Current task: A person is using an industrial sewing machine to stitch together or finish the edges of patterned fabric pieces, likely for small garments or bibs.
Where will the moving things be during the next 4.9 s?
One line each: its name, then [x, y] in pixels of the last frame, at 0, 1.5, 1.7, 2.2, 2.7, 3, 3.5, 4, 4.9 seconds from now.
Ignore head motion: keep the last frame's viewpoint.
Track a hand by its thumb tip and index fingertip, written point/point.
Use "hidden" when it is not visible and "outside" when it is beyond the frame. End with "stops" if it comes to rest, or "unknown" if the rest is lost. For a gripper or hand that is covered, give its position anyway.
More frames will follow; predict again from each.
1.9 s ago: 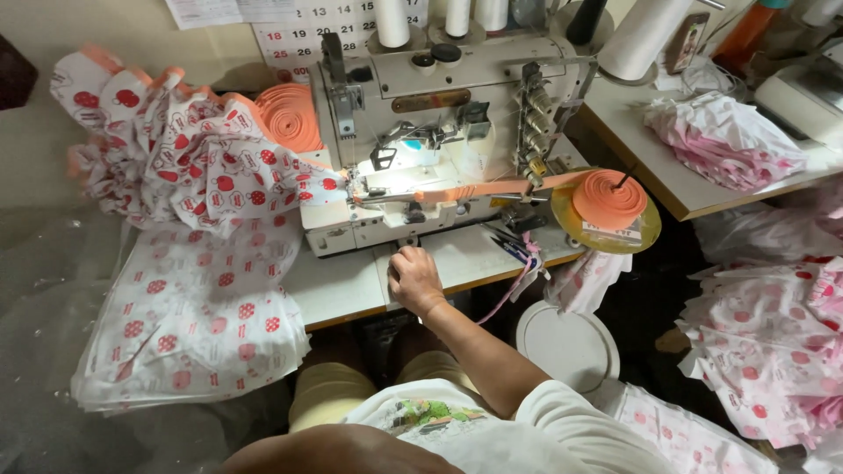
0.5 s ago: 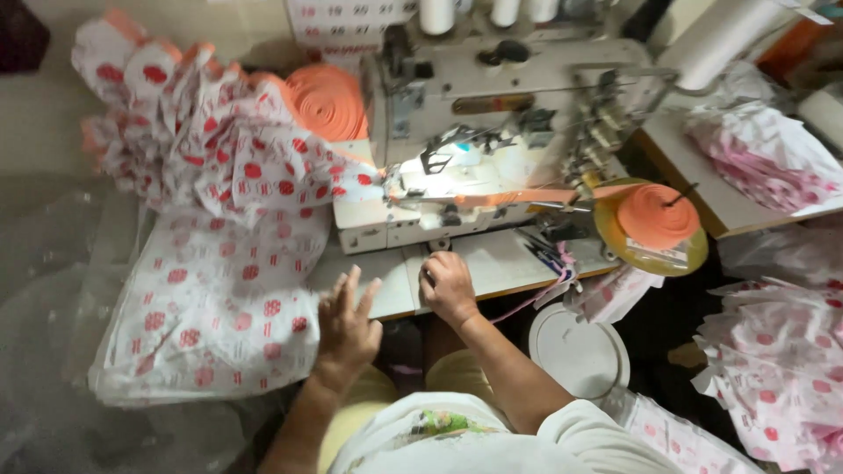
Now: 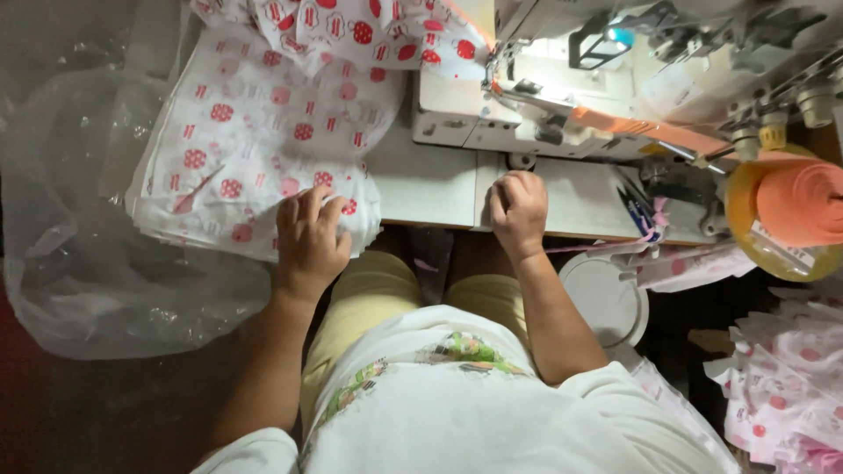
white fabric piece with red fruit print: [263, 145] [399, 219] [412, 198] [428, 193] [425, 184] [437, 158] [424, 113] [412, 113] [410, 111]
left hand: [336, 231]/[342, 207] [411, 121]/[430, 102] [462, 134]/[481, 107] [482, 125]/[489, 96] [475, 120]/[489, 106] [418, 200]/[428, 186] [466, 121]/[485, 105] [471, 84]/[470, 52] [481, 95]/[478, 71]
right hand: [496, 187]/[498, 188] [474, 131]/[453, 152] [458, 152]/[454, 152] [461, 155]/[455, 155] [457, 166]/[452, 164] [480, 152]/[477, 165] [463, 136]/[461, 133] [477, 133]/[469, 138] [459, 154]/[455, 156]

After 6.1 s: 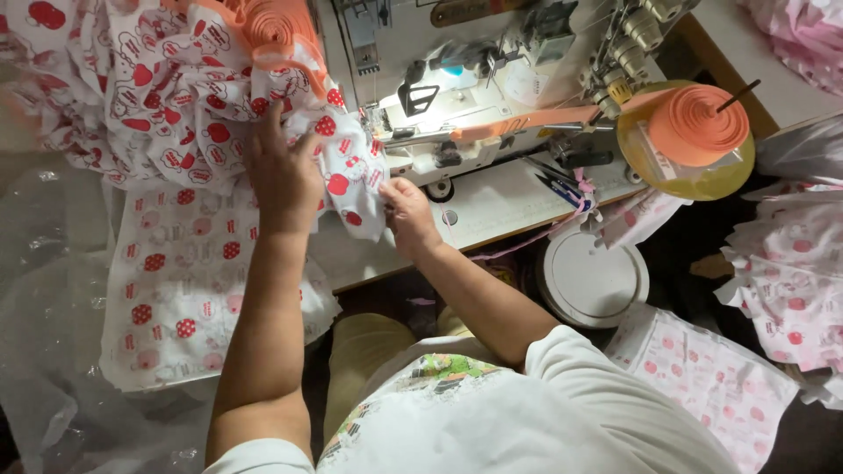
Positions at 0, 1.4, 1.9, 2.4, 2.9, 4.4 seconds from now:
white fabric piece with red fruit print: [329, 151] [282, 137] stops
white fabric piece with red fruit print: [198, 283] [198, 283] [182, 288] [225, 371] [328, 285] [356, 223]
left hand: [308, 140]/[319, 141] [262, 237]/[264, 221] [276, 306]/[279, 307] [166, 413]/[194, 396] [362, 193]/[366, 164] [335, 257]/[346, 251]
right hand: [377, 183]/[377, 188] [388, 224]/[385, 226] [282, 291]/[262, 279] [361, 356]/[347, 361] [377, 199]/[371, 204] [401, 202]/[399, 207]

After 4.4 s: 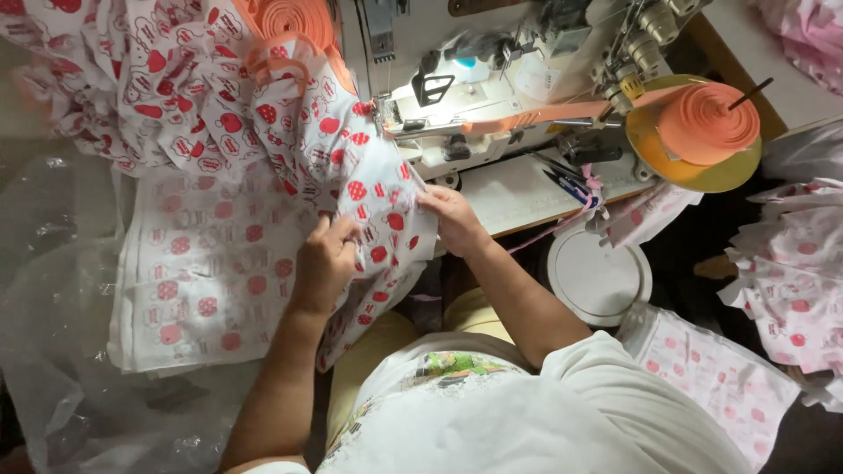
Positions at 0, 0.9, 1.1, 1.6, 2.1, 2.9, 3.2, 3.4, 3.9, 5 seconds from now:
white fabric piece with red fruit print: [369, 211] [333, 184] [334, 185] [323, 180] [337, 185] [339, 151] [311, 146] [306, 147] [302, 134] hidden
left hand: [344, 247]/[356, 241] [367, 144]/[360, 120] [355, 122]/[343, 95] [381, 175]/[383, 150] [358, 126]/[348, 112] [305, 112]/[299, 95] [384, 178]/[387, 158] [372, 168]/[377, 150] [388, 169]/[394, 148] unknown
right hand: [411, 193]/[409, 198] [382, 181]/[380, 181] [378, 184]/[372, 187] [371, 202]/[368, 206] [391, 210]/[392, 220] [384, 174]/[384, 181] [382, 185]/[379, 183] [380, 195]/[376, 192] [403, 186]/[394, 196] [404, 209]/[407, 219]

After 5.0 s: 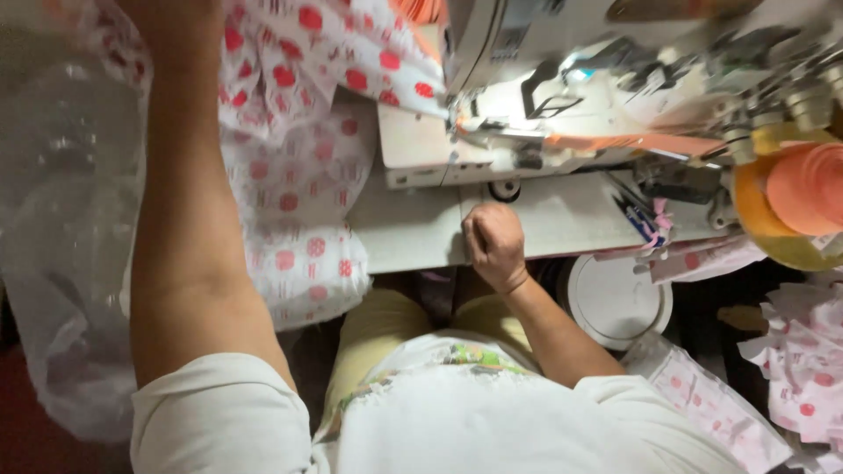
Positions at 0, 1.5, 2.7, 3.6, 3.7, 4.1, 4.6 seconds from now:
white fabric piece with red fruit print: [290, 217] [250, 223] [399, 280] [422, 218] [422, 201] [415, 201] [421, 186]
right hand: [467, 219]/[466, 230] [347, 237]/[326, 231] [440, 196]/[444, 194] [461, 202]/[458, 210] [471, 192]/[467, 199] [463, 173]/[453, 178] [447, 197]/[443, 187]

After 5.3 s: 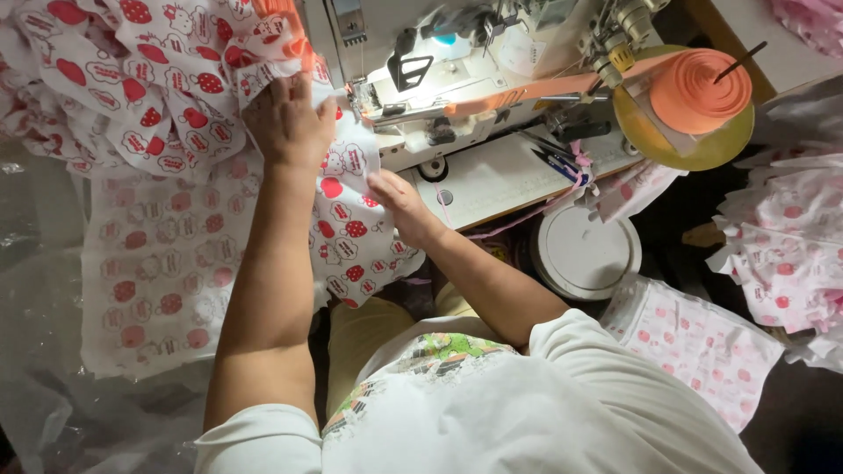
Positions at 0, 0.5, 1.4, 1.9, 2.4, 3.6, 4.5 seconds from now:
white fabric piece with red fruit print: [336, 198] [337, 188] [344, 193] [338, 188] [327, 145] [293, 109] [287, 124]
left hand: [329, 101]/[302, 79] [366, 159]/[365, 134] [337, 264]/[343, 250] [317, 266]/[338, 245] [275, 159]/[293, 148] [365, 153]/[370, 133] [266, 303]/[255, 290]
right hand: [370, 177]/[364, 187] [369, 187]/[365, 190] [386, 196]/[389, 197] [392, 215]/[394, 216] [388, 167]/[384, 169] [389, 174]/[385, 181] [264, 273]/[240, 264]

